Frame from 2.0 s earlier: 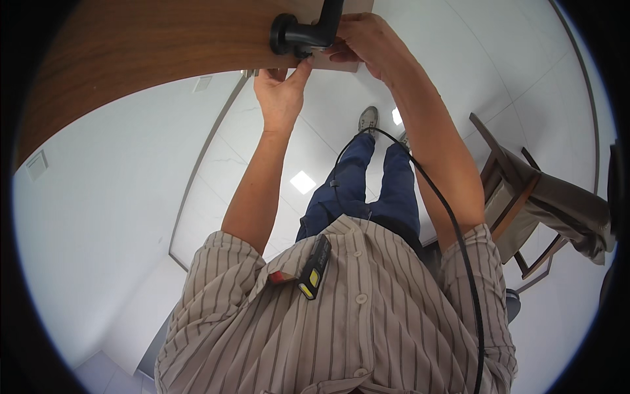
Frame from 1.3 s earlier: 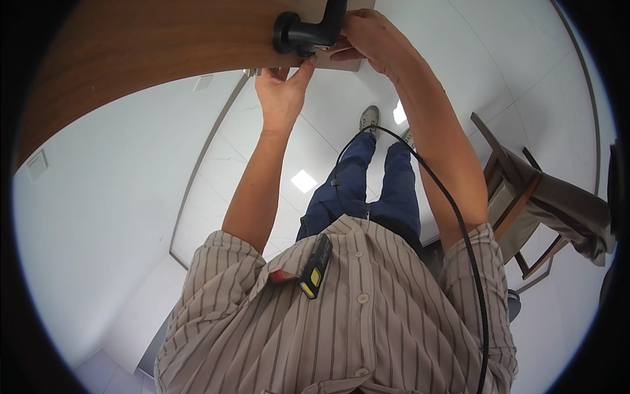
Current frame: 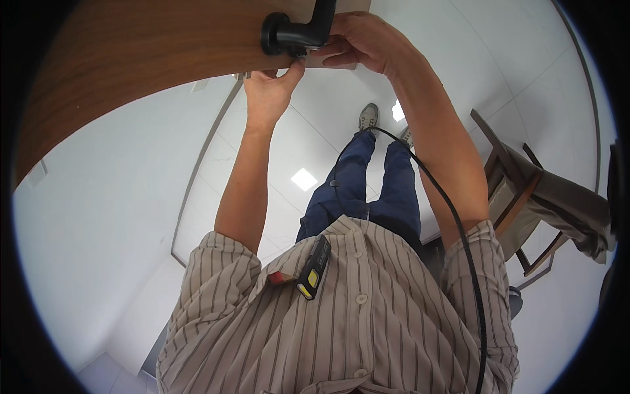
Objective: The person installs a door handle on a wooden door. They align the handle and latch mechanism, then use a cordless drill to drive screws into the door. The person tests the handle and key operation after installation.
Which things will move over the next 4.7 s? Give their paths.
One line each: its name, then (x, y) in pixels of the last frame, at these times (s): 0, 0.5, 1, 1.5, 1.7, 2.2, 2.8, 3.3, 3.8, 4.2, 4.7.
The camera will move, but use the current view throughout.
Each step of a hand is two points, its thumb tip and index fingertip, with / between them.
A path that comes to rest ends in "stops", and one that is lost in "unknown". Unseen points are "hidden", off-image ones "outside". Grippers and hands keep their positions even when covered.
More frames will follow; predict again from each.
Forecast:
wooden door: (173, 43) (176, 42) (175, 41) (177, 38) (177, 38) (178, 35) (180, 36) (179, 39) (183, 35) (185, 33) (184, 30)
door lock with silver thumb-turn: (302, 51) (306, 50) (307, 48) (308, 49) (309, 47) (312, 48) (317, 51) (318, 53) (322, 54) (330, 59) (338, 65)
left hand: (301, 60)/(296, 50) (305, 61)/(298, 47) (308, 61)/(301, 45) (309, 60)/(300, 46) (310, 58)/(301, 44) (311, 59)/(302, 45) (312, 61)/(306, 51) (314, 62)/(308, 49) (317, 65)/(308, 49) (321, 67)/(313, 55) (327, 72)/(318, 61)
right hand: (312, 28)/(311, 35) (317, 25)/(313, 31) (323, 23)/(318, 31) (319, 23)/(318, 31) (322, 19)/(315, 31) (325, 20)/(316, 31) (327, 24)/(320, 36) (328, 21)/(323, 34) (331, 26)/(323, 32) (338, 31)/(329, 41) (342, 34)/(335, 42)

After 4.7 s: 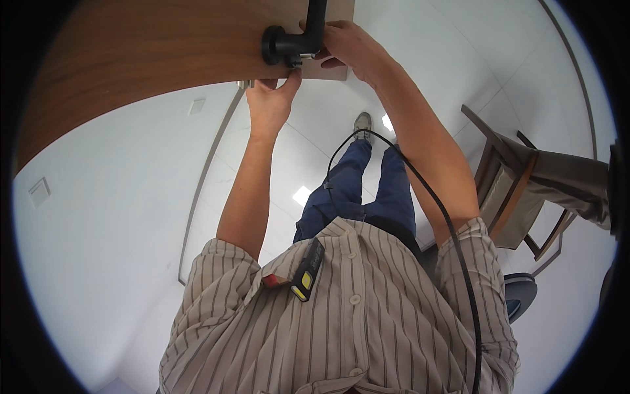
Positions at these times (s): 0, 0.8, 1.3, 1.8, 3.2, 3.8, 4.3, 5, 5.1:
wooden door: (169, 49) outside outside outside (351, 120) (351, 120) (182, 71) (181, 57) (180, 55)
red and black cordless drill: hidden (456, 329) (456, 329) (453, 329) (493, 278) (478, 150) (460, 117) (452, 80) (453, 79)
door lock with silver thumb-turn: (299, 58) (328, 70) (295, 52) (278, 35) (304, 57) stops
left hand: (299, 71)/(289, 62) (290, 72)/(279, 62) (256, 45)/(248, 42) (238, 25)/(222, 17) (483, 232)/(498, 218) (444, 158)/(444, 135) (292, 92)/(269, 73) (290, 78)/(284, 66) (292, 80)/(286, 67)
right hand: (307, 34)/(304, 43) (303, 58)/(306, 60) (418, 94)/(405, 100) (451, 322)/(442, 326) (474, 263)/(498, 244) (457, 154)/(454, 137) (460, 117)/(430, 102) (444, 82)/(412, 83) (444, 84)/(411, 85)

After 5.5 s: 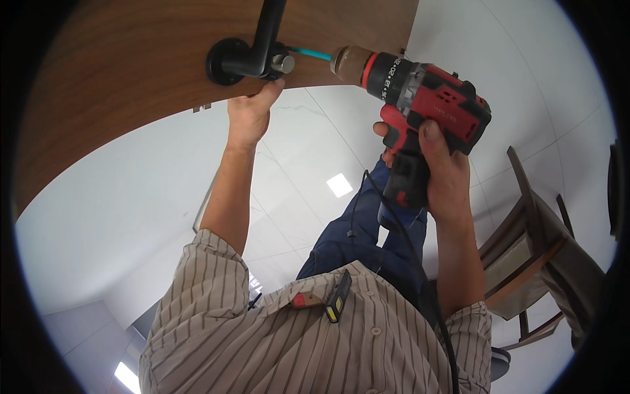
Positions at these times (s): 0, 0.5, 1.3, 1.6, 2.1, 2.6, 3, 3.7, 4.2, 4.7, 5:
wooden door: (157, 63) (150, 64) (155, 60) (157, 58) (157, 61) (156, 59) (159, 56) (165, 77) (167, 78) stops
red and black cordless drill: (427, 106) (428, 97) (430, 101) (432, 102) (432, 102) (431, 102) (437, 106) (442, 170) (424, 151) (426, 149) (420, 152)
left hand: (280, 84)/(275, 66) (279, 78)/(276, 71) (281, 80)/(278, 71) (282, 80)/(281, 72) (283, 82)/(282, 73) (285, 80)/(284, 70) (287, 81)/(284, 70) (297, 83)/(292, 75) (296, 82)/(294, 73) (300, 83)/(298, 79) (299, 82)/(297, 79)
right hand: (431, 112)/(399, 105) (412, 119)/(403, 90) (414, 120)/(400, 102) (420, 117)/(401, 103) unknown

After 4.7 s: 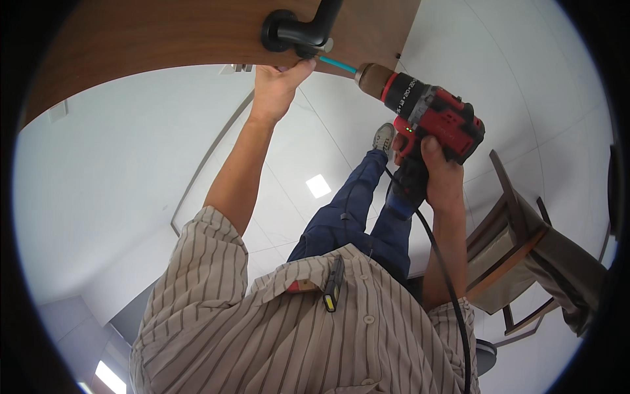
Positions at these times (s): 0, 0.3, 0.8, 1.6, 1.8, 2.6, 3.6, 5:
wooden door: (187, 35) (187, 37) (188, 37) (192, 36) (193, 37) (198, 40) (238, 30) outside
red and black cordless drill: (431, 122) (426, 125) (429, 120) (435, 112) (434, 113) (426, 117) (469, 157) (421, 144)
left hand: (311, 61)/(309, 57) (310, 60)/(308, 57) (310, 60)/(310, 57) (314, 61)/(313, 55) (314, 61)/(313, 57) (315, 63)/(311, 59) (329, 68)/(325, 63) (347, 107)/(355, 118)
right hand: (422, 138)/(407, 118) (415, 141)/(402, 122) (419, 137)/(401, 122) (421, 133)/(411, 110) (419, 134)/(411, 112) (408, 140)/(402, 120) (464, 167)/(460, 146) (407, 153)/(423, 151)

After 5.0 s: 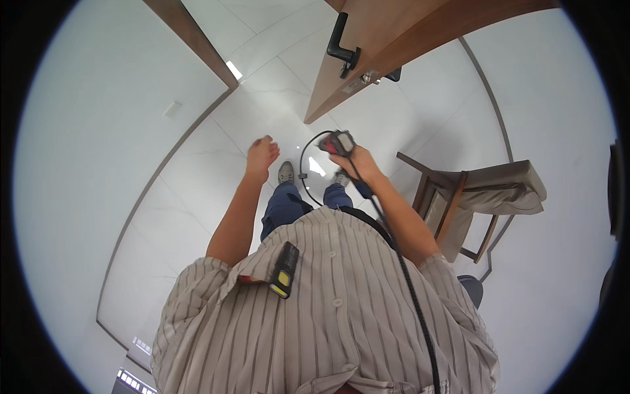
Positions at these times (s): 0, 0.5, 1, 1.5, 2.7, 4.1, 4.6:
wooden door: (389, 34) (389, 34) (389, 34) (400, 13) (420, 29) (388, 62) outside
red and black cordless drill: (340, 148) (274, 149) (253, 254) (264, 276) (224, 207) (237, 197) (263, 171)
left hand: (273, 134)/(280, 142) (296, 173)/(299, 168) (251, 249)/(257, 252) (264, 271)/(272, 270) (227, 209)/(230, 215) (239, 199)/(240, 206) (252, 187)/(238, 182)
right hand: (332, 157)/(341, 154) (271, 163)/(268, 159) (363, 67)/(360, 79) (363, 78)/(365, 67) (378, 83)/(378, 83) (389, 83)/(378, 90) (338, 207)/(342, 208)

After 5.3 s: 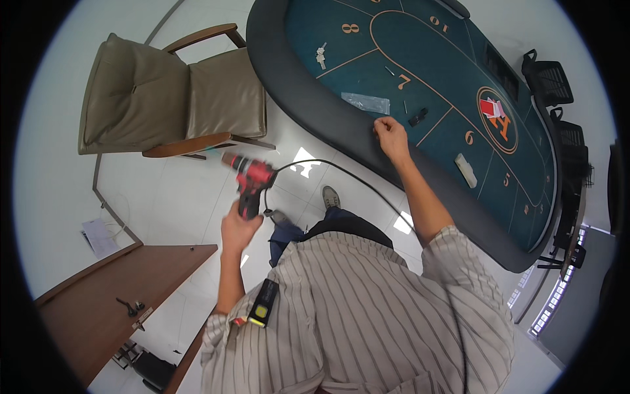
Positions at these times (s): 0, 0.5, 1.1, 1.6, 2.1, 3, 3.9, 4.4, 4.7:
wooden door: (113, 300) (113, 300) (113, 300) (113, 300) (113, 300) (113, 300) (118, 302) (130, 324) (130, 301)
red and black cordless drill: (252, 179) (362, 69) (365, 74) stops
bunch of silver keys: (321, 56) (321, 56) (321, 46) (308, 55) (217, 286) (160, 330) (151, 320) (153, 315) (153, 315)
left hand: (260, 217)/(246, 204) (357, 96)/(347, 90) (323, 57)/(314, 56) (310, 67)/(313, 64) (225, 269)/(231, 266) (162, 323)/(165, 317) (152, 312)/(154, 306) (152, 305)/(158, 303) (152, 308)/(155, 301)
right hand: (376, 122)/(377, 124) (382, 130)/(376, 133) (397, 205)/(392, 209) (404, 192)/(400, 195) (225, 244)/(218, 235) (142, 330)/(134, 315) (120, 335)/(113, 324) (122, 338)/(115, 322) (132, 291)/(134, 284)

